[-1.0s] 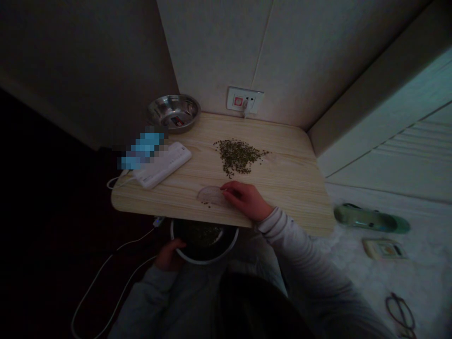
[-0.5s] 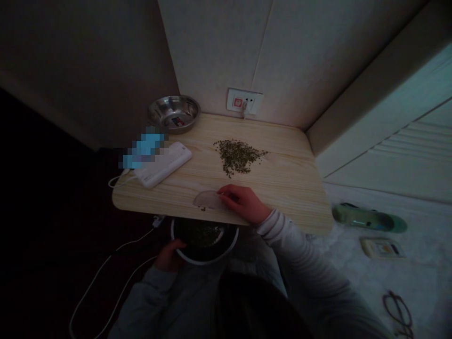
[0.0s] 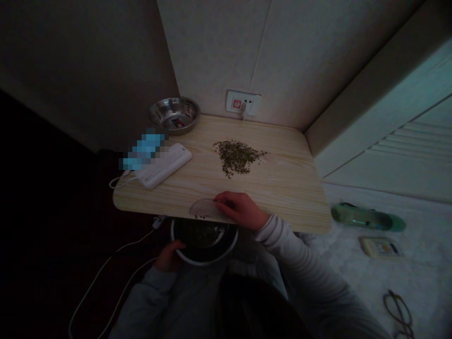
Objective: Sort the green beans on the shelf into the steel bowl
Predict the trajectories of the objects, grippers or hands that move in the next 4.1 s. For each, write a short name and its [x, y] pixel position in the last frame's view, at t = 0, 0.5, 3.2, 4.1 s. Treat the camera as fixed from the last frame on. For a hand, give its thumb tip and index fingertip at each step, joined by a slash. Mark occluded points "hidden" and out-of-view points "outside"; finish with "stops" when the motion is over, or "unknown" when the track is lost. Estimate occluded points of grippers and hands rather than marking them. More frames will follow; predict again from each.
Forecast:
steel bowl with green beans: [204, 240] [204, 240] [210, 235] [202, 273]
clear plastic protractor: [206, 208] [203, 214] [274, 179] [274, 186]
left hand: [187, 246]/[190, 234] [188, 246]/[193, 233] [196, 241]/[201, 227] [180, 276]/[173, 277]
right hand: [219, 207]/[213, 204] [215, 214]/[211, 210] [287, 185]/[282, 180] [285, 191]/[280, 186]

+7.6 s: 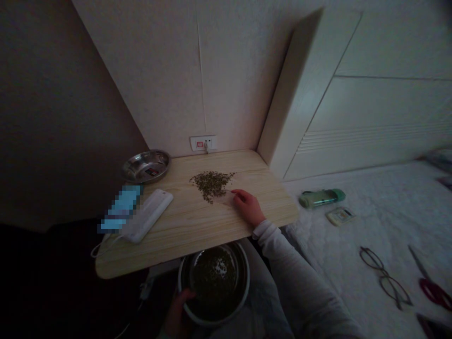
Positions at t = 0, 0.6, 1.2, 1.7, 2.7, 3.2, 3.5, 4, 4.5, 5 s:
steel bowl with green beans: [214, 281] [212, 270] [213, 267] [213, 269] [210, 270] [210, 270] [210, 270] [210, 271] [210, 267] [211, 267]
clear plastic protractor: [225, 197] [225, 198] [222, 200] [222, 200] [222, 207] [224, 203] [225, 201] [219, 206] stops
left hand: [196, 291]/[193, 289] [195, 276]/[195, 272] [198, 271]/[198, 265] [196, 272]/[196, 267] [194, 272]/[193, 268] [194, 277]/[191, 271] [193, 272]/[194, 270] [192, 274]/[193, 268] [196, 268]/[195, 265] [196, 269]/[194, 264]
right hand: [236, 198]/[231, 193] [237, 198]/[231, 194] [234, 199]/[228, 194] [232, 200]/[226, 195] [234, 206]/[229, 202] [236, 203]/[232, 199] [237, 202]/[233, 198] [231, 206]/[226, 202] [230, 207]/[224, 203] [229, 208]/[223, 204]

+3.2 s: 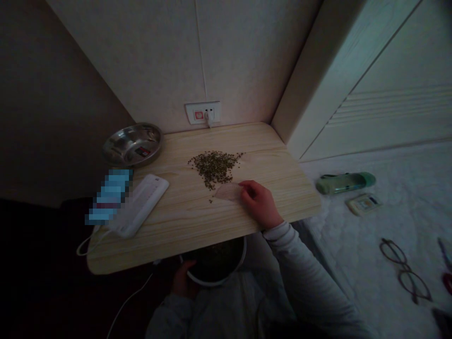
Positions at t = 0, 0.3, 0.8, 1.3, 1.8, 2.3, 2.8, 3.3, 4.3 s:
clear plastic protractor: [229, 191] [230, 190] [223, 196] [222, 198] [220, 199] [217, 201] [214, 205] [212, 207] [211, 211]
right hand: [244, 193]/[238, 187] [246, 191]/[240, 185] [238, 196]/[232, 191] [237, 199]/[229, 192] [236, 200]/[228, 193] [233, 201]/[226, 195] [230, 204]/[222, 198] [227, 206]/[220, 200] [226, 207]/[220, 202]

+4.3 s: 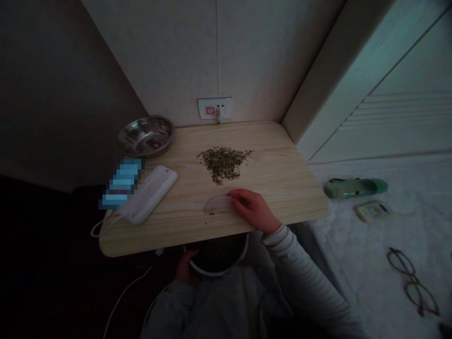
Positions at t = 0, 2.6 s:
steel bowl with green beans: [216, 250] [217, 260]
clear plastic protractor: [218, 204] [215, 218]
left hand: [200, 250]/[201, 247] [200, 269]/[199, 259]
right hand: [233, 202]/[227, 197] [230, 213]/[223, 209]

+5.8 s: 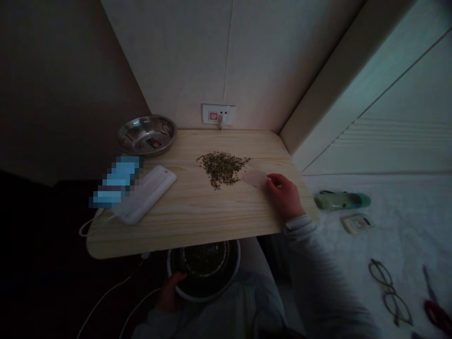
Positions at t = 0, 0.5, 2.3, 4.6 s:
steel bowl with green beans: hidden [205, 265] [213, 261] [219, 262]
clear plastic protractor: [254, 178] [254, 172] [245, 183] [244, 187]
right hand: [269, 182]/[267, 178] [266, 176]/[263, 172] [259, 187]/[255, 181] [258, 193]/[256, 187]

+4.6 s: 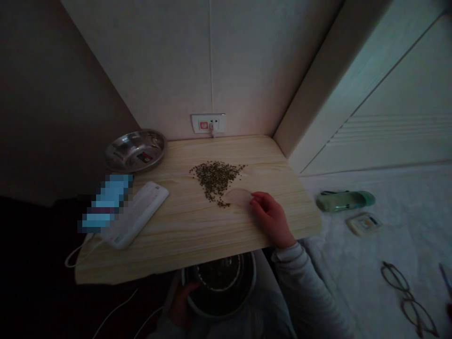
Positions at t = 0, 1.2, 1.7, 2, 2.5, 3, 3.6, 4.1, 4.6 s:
steel bowl with green beans: [219, 281] [214, 320] [219, 328] [223, 333] outside outside [229, 322] [222, 302] [222, 286]
clear plastic protractor: [239, 198] [252, 206] [260, 206] [257, 203] [256, 201] [254, 202] [238, 188] [227, 190] [219, 202]
left hand: [199, 278]/[200, 282] [190, 325]/[196, 329] unknown
right hand: [254, 204]/[251, 196] [264, 213]/[260, 204] [271, 210]/[268, 201] [267, 205]/[265, 196] [267, 210]/[264, 202] [267, 210]/[264, 200] [249, 194]/[244, 185] [241, 193]/[234, 185] [237, 202]/[229, 194]

